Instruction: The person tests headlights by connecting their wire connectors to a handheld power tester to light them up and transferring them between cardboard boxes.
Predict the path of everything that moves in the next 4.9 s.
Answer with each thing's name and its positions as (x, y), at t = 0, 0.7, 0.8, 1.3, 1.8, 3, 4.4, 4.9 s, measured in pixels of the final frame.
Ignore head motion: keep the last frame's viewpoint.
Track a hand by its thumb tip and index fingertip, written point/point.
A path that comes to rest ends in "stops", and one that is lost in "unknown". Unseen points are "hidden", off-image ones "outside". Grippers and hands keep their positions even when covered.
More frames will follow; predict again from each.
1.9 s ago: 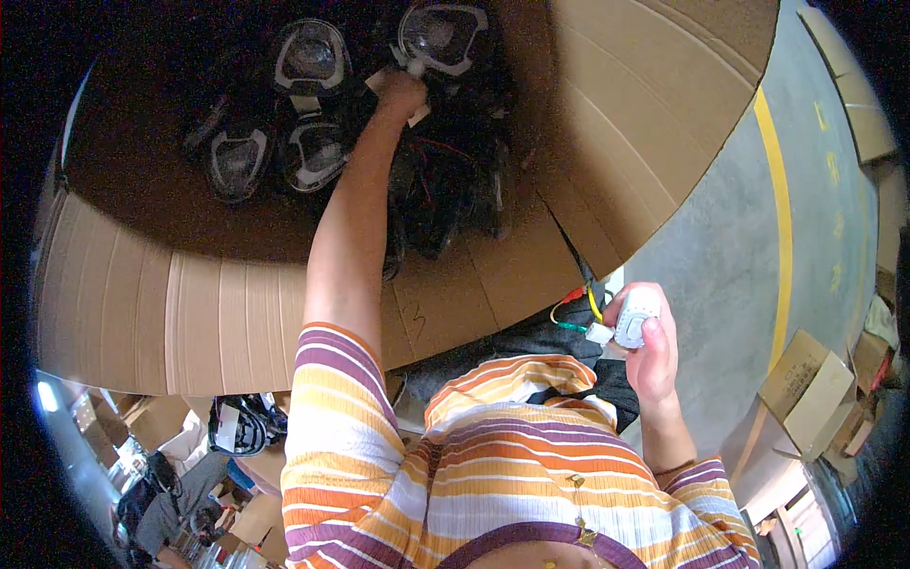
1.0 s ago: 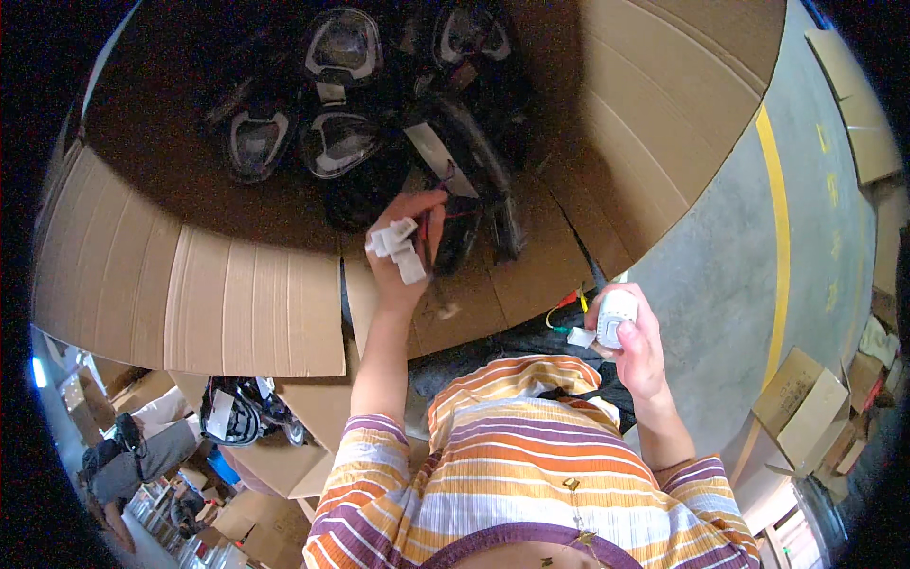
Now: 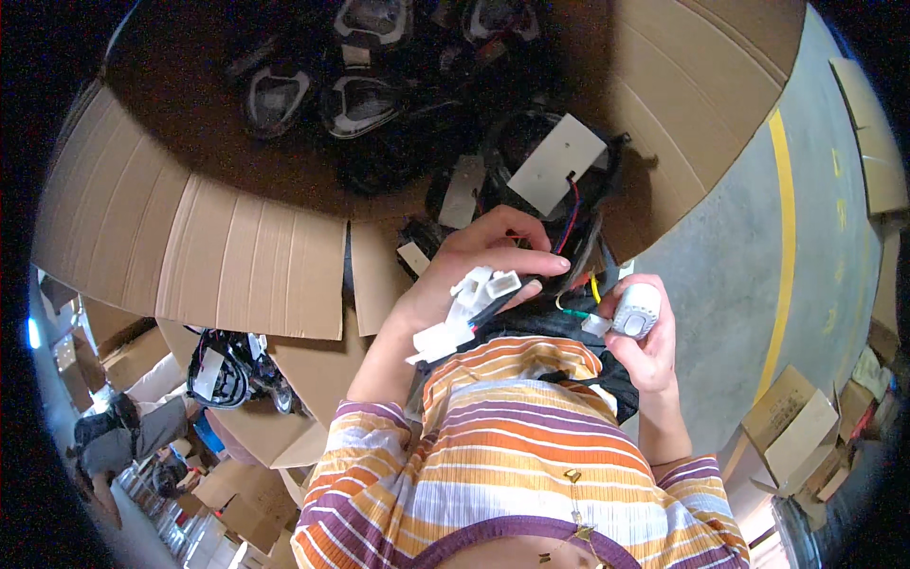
white handheld power tester: (636, 312) (680, 308) (683, 309) (650, 341) (657, 321) (617, 260) (565, 251) (551, 250)
bunch of black headlights with white connectors: (533, 185) (531, 219) (534, 218) (529, 219) (526, 209) (134, 461) (223, 331) (225, 339)
left hand: (541, 282)/(563, 266) (517, 350)/(531, 341) (514, 354)/(527, 345) (500, 357)/(517, 349) (511, 337)/(526, 332) unknown
right hand: (614, 337)/(621, 289) (650, 343)/(659, 287) (654, 346)/(659, 288) (629, 377)/(627, 322) (643, 355)/(642, 299) (610, 274)/(611, 240) (559, 263)/(553, 252) (549, 268)/(538, 249)

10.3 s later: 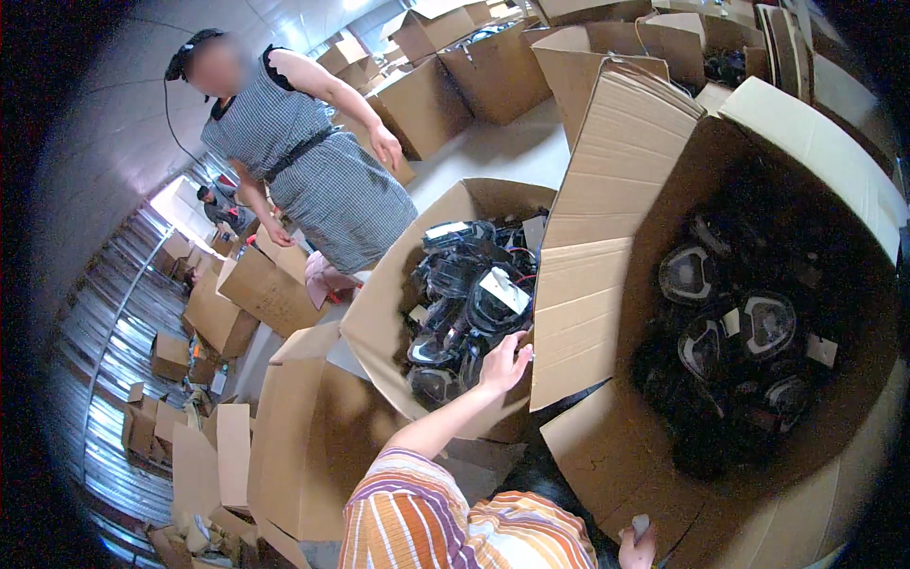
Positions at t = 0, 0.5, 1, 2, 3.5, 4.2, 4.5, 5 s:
white handheld power tester: (640, 526) (639, 526) (638, 525) hidden (640, 524) (622, 519) stops
left hand: (529, 348)/(523, 335) (529, 347)/(523, 334) (528, 348)/(523, 334) (528, 348)/(522, 335) (527, 348)/(522, 334) (547, 328)/(550, 313) (619, 365)/(635, 350) (563, 343)/(619, 318)

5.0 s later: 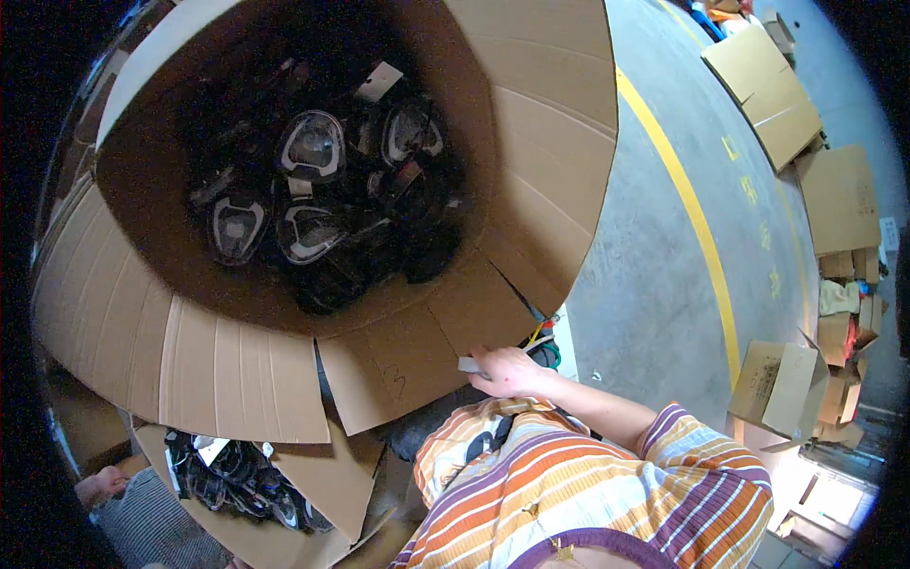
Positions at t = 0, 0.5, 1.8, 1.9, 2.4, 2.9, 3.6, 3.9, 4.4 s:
white handheld power tester: (472, 366) (473, 360) (506, 355) hidden hidden hidden (487, 339) stops
right hand: (477, 378)/(480, 358) (477, 375)/(482, 356) (487, 359)/(489, 332) (493, 355)/(493, 329) (492, 354)/(480, 336) (485, 359)/(481, 334) stops

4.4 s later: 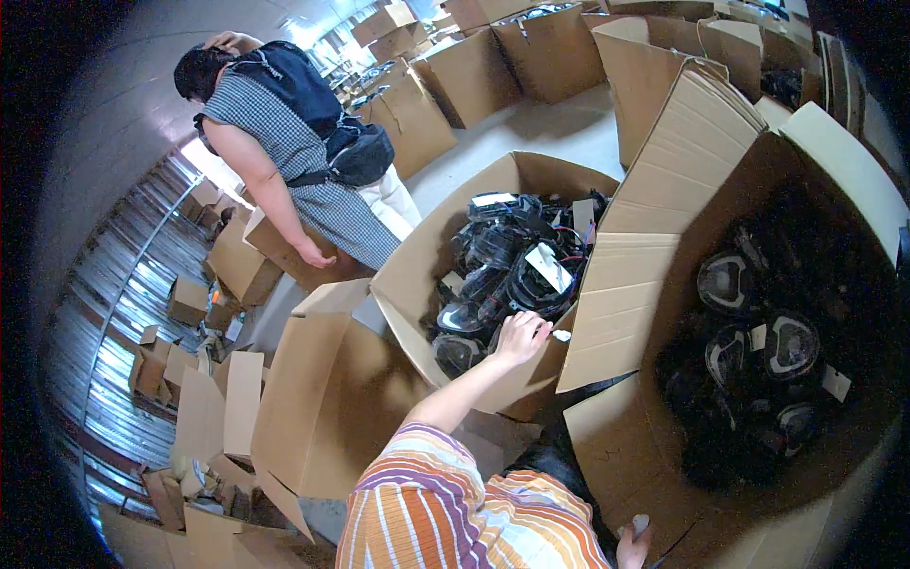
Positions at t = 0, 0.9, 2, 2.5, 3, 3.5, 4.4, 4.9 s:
white handheld power tester: (640, 526) (638, 528) (634, 531) (634, 536) (629, 543) (632, 538) (631, 537) (652, 552)
black headlight with white tag and connector: (710, 458) (710, 458) (710, 458) (710, 458) (710, 458) (674, 417) (659, 429) (667, 442)
left hand: (548, 327)/(542, 326) (548, 328)/(543, 329) (538, 323)/(534, 324) (628, 395)/(627, 391) (685, 372)/(677, 355) (680, 398)/(679, 388) (687, 400)/(681, 402) (668, 479)/(677, 478)
right hand: (625, 528)/(641, 518) (629, 528)/(644, 523) (627, 531)/(641, 530) (624, 538)/(637, 537) (622, 539)/(628, 547) (623, 537)/(633, 542) (624, 540)/(640, 537) (641, 552)/(658, 545)

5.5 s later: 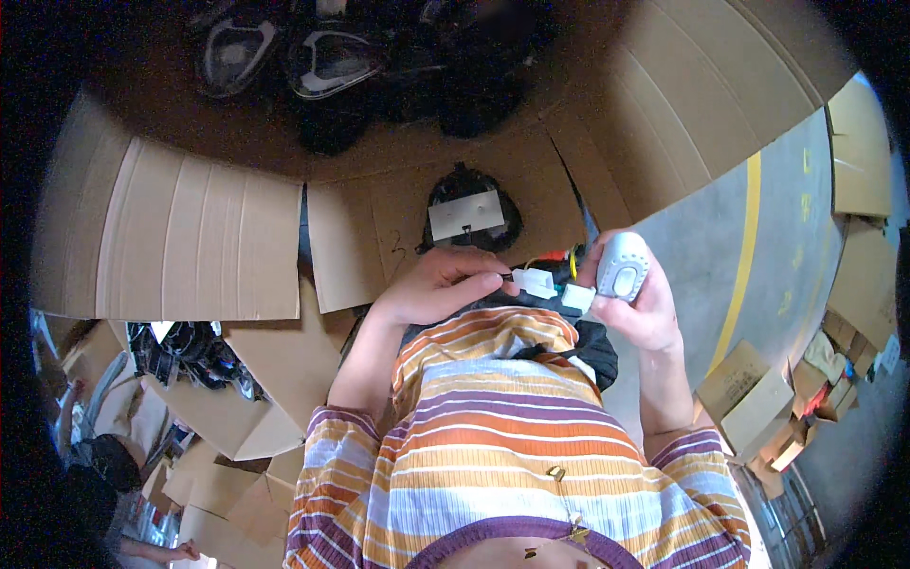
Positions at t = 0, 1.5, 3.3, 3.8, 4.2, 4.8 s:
white handheld power tester: (623, 267) (590, 252) (526, 256) (525, 253) (526, 256) (522, 264)
black headlight with white tag and connector: (471, 213) (373, 160) (354, 131) hidden hidden hidden
black headlight with silver-rimmed lens: (338, 60) (338, 60) (357, 57) (355, 125) (365, 139) (375, 156)
left hand: (498, 283)/(510, 281) (295, 100)/(314, 100) (314, 39)/(303, 38) (329, 115)/(327, 94) (346, 139)/(345, 112) (359, 162)/(363, 140)
right hand: (597, 303)/(597, 252) (576, 272)/(585, 243) (520, 281)/(528, 249) (522, 282)/(531, 249) (523, 280)/(532, 250) (519, 288)/(524, 253)

